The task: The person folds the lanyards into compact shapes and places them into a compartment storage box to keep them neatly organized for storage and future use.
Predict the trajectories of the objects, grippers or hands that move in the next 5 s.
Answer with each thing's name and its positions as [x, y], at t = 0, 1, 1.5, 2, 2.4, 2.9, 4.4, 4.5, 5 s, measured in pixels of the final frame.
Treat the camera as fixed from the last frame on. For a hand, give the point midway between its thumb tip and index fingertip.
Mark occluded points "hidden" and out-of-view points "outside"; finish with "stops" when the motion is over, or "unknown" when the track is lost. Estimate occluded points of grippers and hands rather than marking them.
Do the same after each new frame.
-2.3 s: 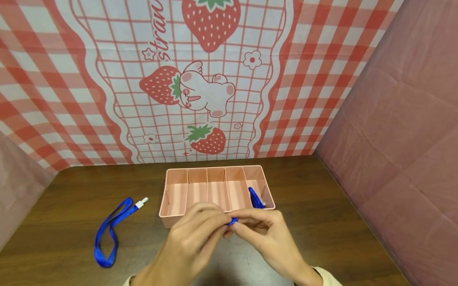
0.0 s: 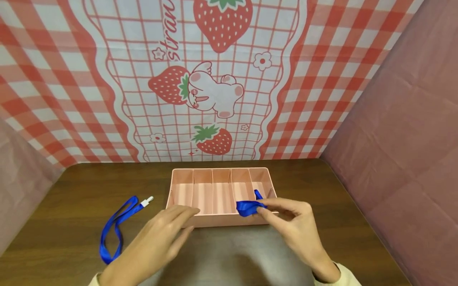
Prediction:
blue lanyard with white clip: [250, 208] [225, 190] [219, 195] [219, 204] stops
blue lanyard with white clip: [117, 223] [117, 223] [117, 223] [117, 223] [117, 223] [117, 223] [124, 229] [122, 240] [156, 238]
left hand: [203, 217] [192, 236] [192, 235] [193, 234] [194, 233] [167, 206] [152, 220] [149, 216] [174, 224]
right hand: [261, 207] [235, 189] [227, 191] [225, 197] [229, 197] [227, 216] [214, 240] [212, 238] [188, 220]

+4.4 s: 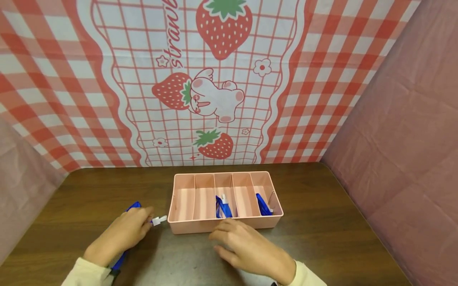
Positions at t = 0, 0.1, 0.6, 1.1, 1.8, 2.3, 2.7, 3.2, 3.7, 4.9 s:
blue lanyard with white clip: [127, 232] [126, 242] [159, 239] [182, 255] [202, 261] [215, 266] [214, 265] [215, 257] [211, 247] [224, 239]
left hand: [155, 222] [152, 219] [177, 225] [190, 229] [199, 248] [198, 254] [186, 256] [167, 256] [155, 251] [143, 242]
right hand: [216, 242] [214, 241] [191, 222] [190, 233] [197, 253] [211, 258] [219, 259] [232, 255] [249, 249] [307, 237]

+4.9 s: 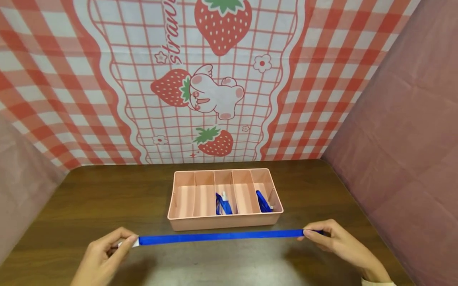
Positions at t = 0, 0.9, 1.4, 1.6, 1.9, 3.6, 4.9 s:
blue lanyard with white clip: [223, 236] [233, 232] [232, 235] [231, 239] [230, 242] [216, 255] [214, 250]
left hand: [143, 239] [154, 245] [143, 250] [139, 256] [139, 259] [120, 278] [135, 247]
right hand: [307, 234] [319, 219] [318, 220] [322, 221] [324, 222] [302, 225] [297, 211]

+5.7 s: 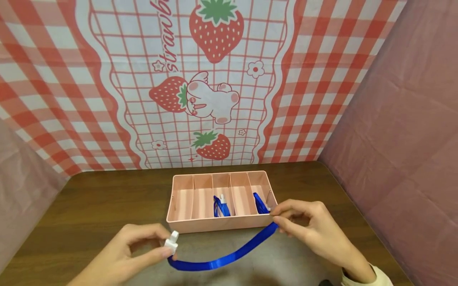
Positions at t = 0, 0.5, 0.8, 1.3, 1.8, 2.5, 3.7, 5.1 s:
blue lanyard with white clip: [220, 262] [222, 261] [226, 262] [231, 264] [225, 260] [229, 246] [227, 233] [233, 226]
left hand: [176, 247] [196, 243] [217, 242] [242, 249] [243, 246] [249, 239] [235, 236] [223, 231]
right hand: [278, 218] [266, 219] [256, 227] [248, 233] [248, 234] [245, 230] [256, 224] [277, 213]

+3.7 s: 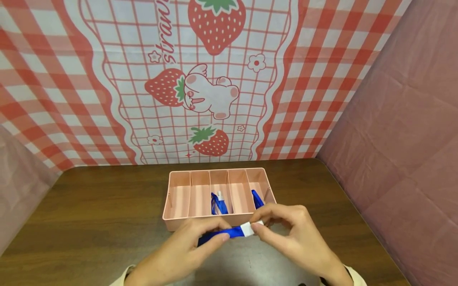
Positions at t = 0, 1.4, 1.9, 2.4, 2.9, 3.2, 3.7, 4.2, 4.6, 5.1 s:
blue lanyard with white clip: [226, 234] [233, 227] [235, 222] [234, 215] [224, 238] [218, 250] [221, 243] [224, 237] [226, 241] [215, 245]
left hand: [235, 237] [222, 231] [217, 226] [203, 218] [189, 255] [182, 266] [204, 249] [223, 236] [226, 240] [232, 239]
right hand: [257, 224] [278, 214] [288, 207] [288, 203] [278, 211] [270, 218] [259, 221] [242, 228] [234, 233] [233, 236]

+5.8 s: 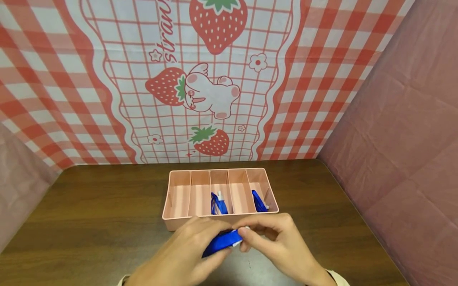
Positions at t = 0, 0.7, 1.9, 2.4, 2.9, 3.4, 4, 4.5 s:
blue lanyard with white clip: [222, 241] [223, 237] [232, 229] [230, 246] [224, 244] [221, 247] [218, 240] [221, 241]
left hand: [238, 239] [231, 238] [216, 232] [214, 260] [220, 251] [232, 244] [230, 230] [224, 241]
right hand: [244, 228] [254, 223] [262, 218] [256, 229] [242, 236] [235, 234] [230, 236] [235, 236]

